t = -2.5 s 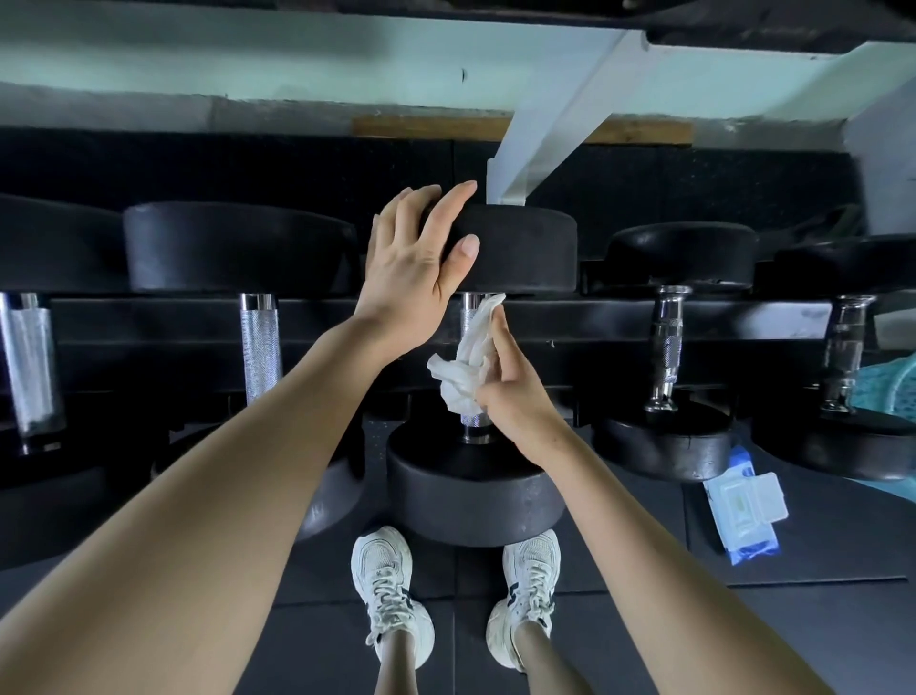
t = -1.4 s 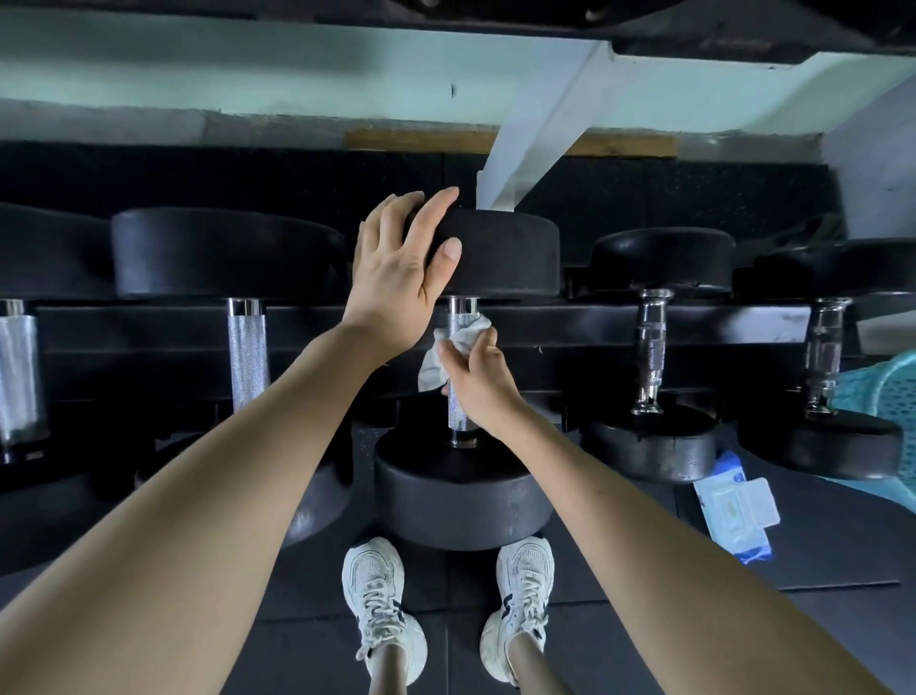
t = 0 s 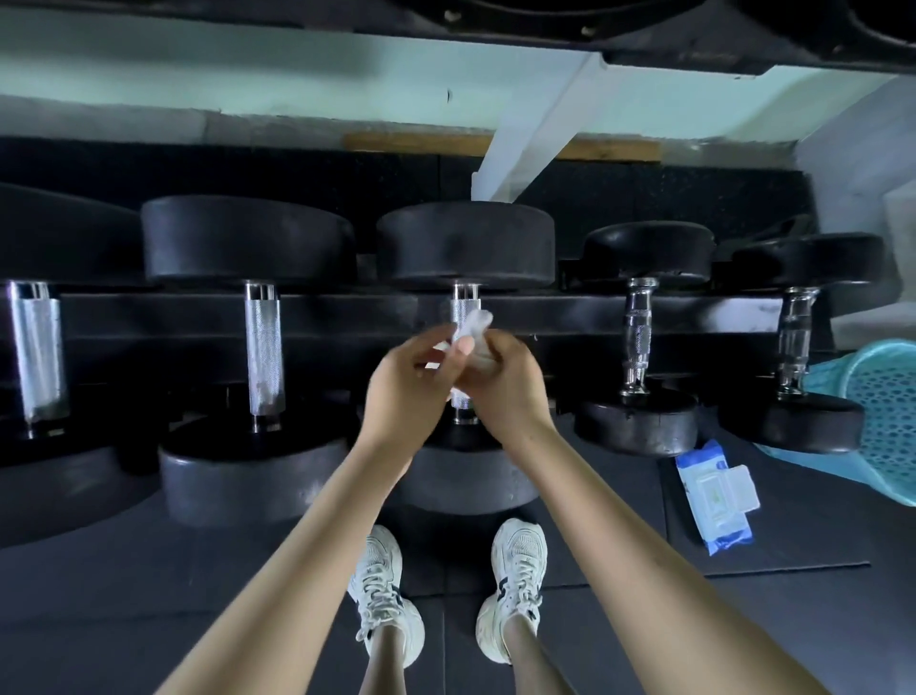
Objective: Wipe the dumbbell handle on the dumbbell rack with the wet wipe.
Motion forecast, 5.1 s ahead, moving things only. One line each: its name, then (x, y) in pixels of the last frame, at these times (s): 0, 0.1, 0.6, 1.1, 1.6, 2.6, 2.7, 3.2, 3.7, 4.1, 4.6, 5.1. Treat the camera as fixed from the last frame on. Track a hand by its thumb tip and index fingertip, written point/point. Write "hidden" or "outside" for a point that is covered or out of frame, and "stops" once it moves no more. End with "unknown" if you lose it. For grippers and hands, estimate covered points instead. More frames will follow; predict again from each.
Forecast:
white wet wipe: (474, 335) (474, 360) (456, 305) (465, 309) (457, 302) (462, 411) (462, 414) (445, 384) (513, 371) (684, 381) (680, 320) (647, 325)
left hand: (471, 339)/(475, 333) (472, 341)/(471, 338) (451, 289)/(461, 305) (484, 295)/(470, 327) (483, 287)/(459, 325) (492, 400)/(473, 385) (498, 403)/(471, 386) (473, 405)/(441, 403) (486, 337)/(539, 385) (617, 343)/(627, 363) (680, 234)/(609, 227) (666, 252)/(603, 240)
right hand: (445, 352)/(456, 352) (438, 374)/(438, 363) (509, 376)/(498, 373) (512, 388)/(498, 376) (514, 388)/(498, 376) (531, 388)/(511, 372) (540, 390)/(519, 372) (560, 423)/(556, 385) (505, 397)/(513, 351) (679, 381)/(684, 359) (701, 325)/(703, 297) (648, 344)/(654, 355)

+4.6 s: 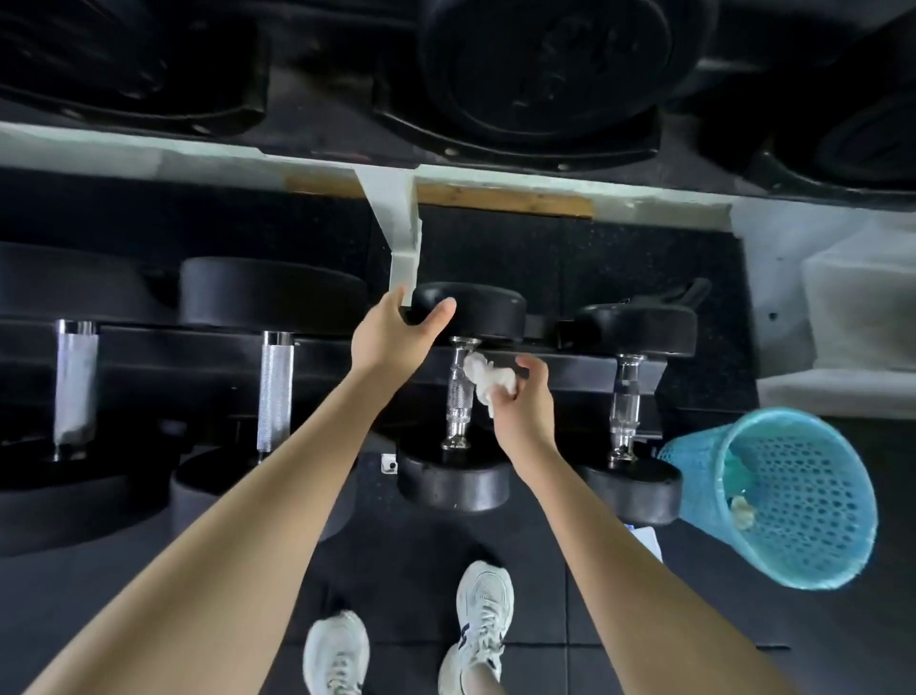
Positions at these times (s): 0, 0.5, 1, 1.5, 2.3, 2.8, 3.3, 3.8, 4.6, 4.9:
white wet wipe: (488, 378) (467, 381) (467, 355) (472, 356) (462, 408) (466, 379) (472, 408) (489, 369) (474, 419) (475, 370)
left hand: (450, 299)/(407, 286) (466, 313)/(421, 297) (461, 312)/(417, 297) (465, 311)/(420, 297) (468, 313)/(421, 296) (466, 312)/(421, 298) (463, 312)/(423, 298) (465, 314)/(426, 300) (468, 312)/(422, 300) (422, 316)/(415, 309)
right hand: (502, 385)/(516, 357) (468, 399)/(470, 411) (455, 358)/(470, 360) (480, 352)/(495, 335) (458, 401)/(458, 401) (462, 368)/(461, 383) (458, 414)/(466, 403) (495, 354)/(476, 369) (465, 431)/(463, 432) (474, 376)/(490, 381)

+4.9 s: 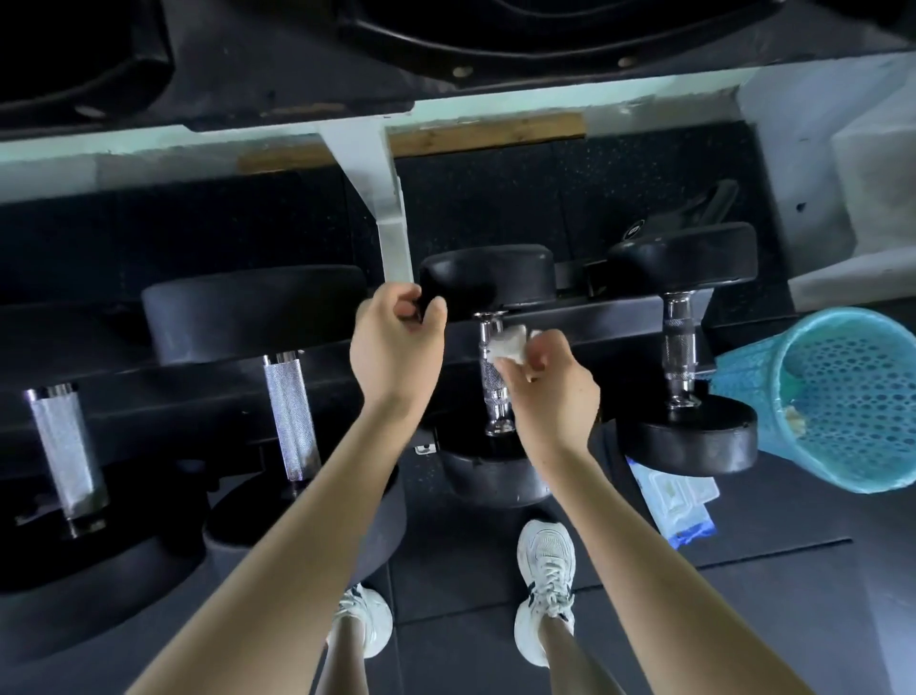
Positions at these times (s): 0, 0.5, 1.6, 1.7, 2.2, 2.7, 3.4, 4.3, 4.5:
white wet wipe: (508, 345) (487, 340) (487, 345) (483, 340) (494, 337) (507, 338) (501, 339) (505, 414) (501, 416)
left hand: (437, 296)/(425, 290) (481, 336)/(470, 330) (505, 351)/(503, 353) (491, 334)/(494, 344) (496, 316)/(498, 344) (514, 313)/(517, 340) (525, 321)/(514, 330) (531, 381)/(521, 429) (496, 379)/(502, 401)
right hand: (508, 351)/(528, 354) (521, 372)/(498, 330) (518, 334)/(493, 359) (514, 347)/(491, 372) (557, 370)/(530, 387) (552, 381)/(526, 395) (546, 383)/(523, 399) (558, 385)/(531, 399) (560, 383)/(533, 396)

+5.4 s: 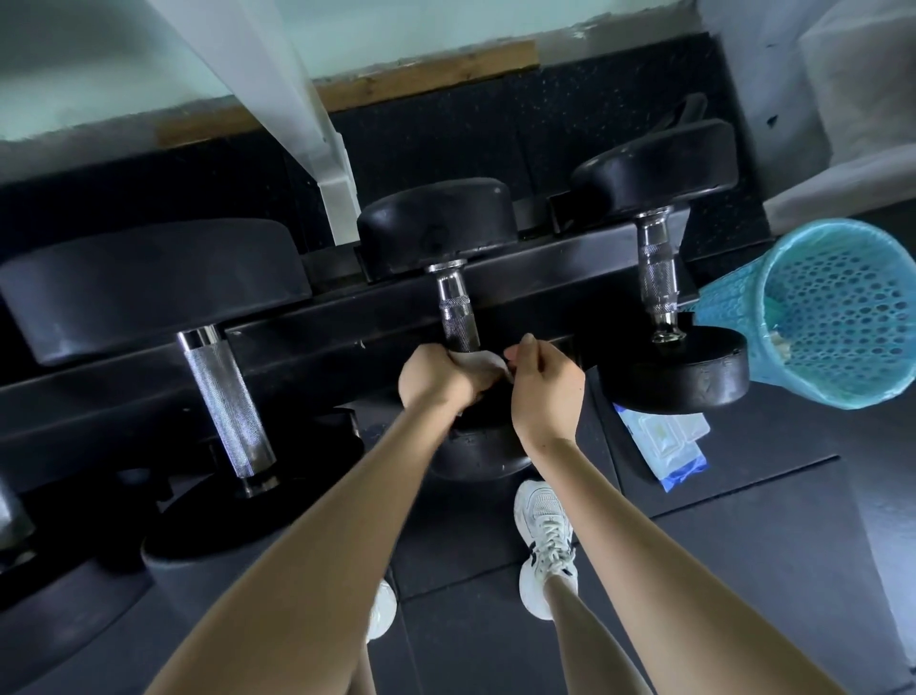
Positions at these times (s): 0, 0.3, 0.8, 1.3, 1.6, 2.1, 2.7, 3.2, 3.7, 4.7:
white wet wipe: (481, 364) (475, 366) (464, 375) (669, 374) (702, 239) (670, 234) (671, 241) (680, 318) (675, 243) (645, 279)
left hand: (500, 364)/(485, 385) (502, 372)/(487, 378) (471, 407)/(473, 376) (621, 365)/(616, 317) (624, 248)/(633, 218) (732, 135)/(705, 100) (715, 131)/(724, 111) (714, 128)/(717, 112) (712, 127)/(722, 108) (714, 128)/(732, 107)
right hand: (534, 337)/(506, 353) (531, 338)/(505, 353) (542, 341)/(525, 341) (674, 343)/(673, 310) (735, 208)/(717, 220) (652, 263)/(653, 238) (669, 243)/(666, 239) (666, 303)/(658, 292) (685, 243)/(661, 235) (680, 317)/(639, 279)

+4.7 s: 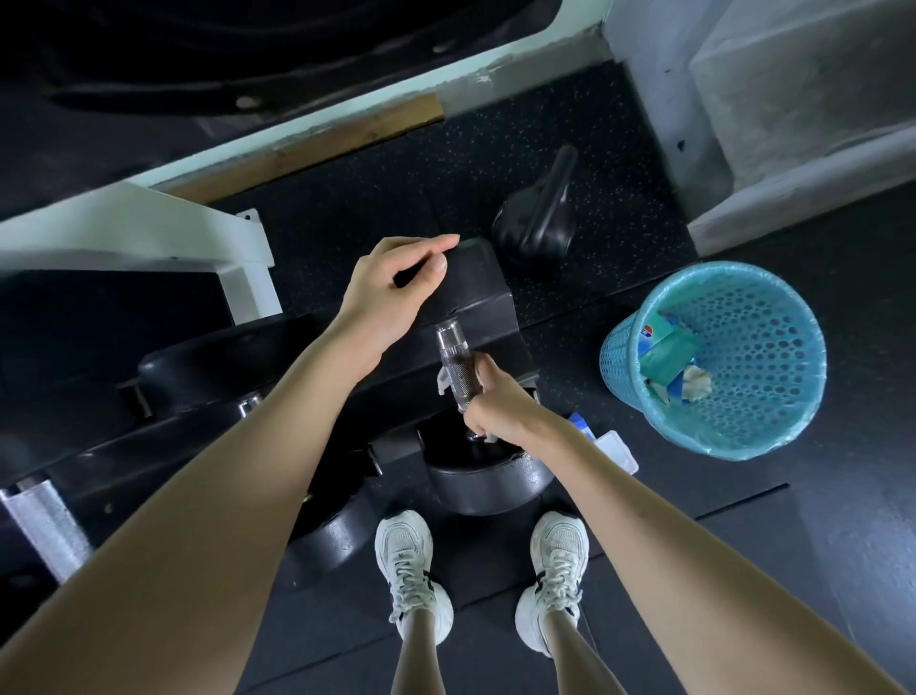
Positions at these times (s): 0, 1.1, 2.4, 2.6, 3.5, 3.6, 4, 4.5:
white wet wipe: (445, 380) (436, 335) (456, 378) (453, 379) (475, 368) (476, 367) (476, 356) (474, 403)
left hand: (446, 257)/(462, 235) (332, 308)/(354, 281) (447, 382)/(448, 368) (441, 378)/(448, 366) (464, 350)/(475, 355) (463, 344)/(467, 356) (454, 325)/(469, 331) (473, 382)/(479, 410)
right hand: (477, 417)/(444, 378) (442, 322)/(444, 330) (459, 405)/(477, 389) (471, 406)/(445, 365) (518, 389)/(508, 419) (517, 394)/(506, 420) (519, 400)/(507, 422) (517, 400)/(502, 414)

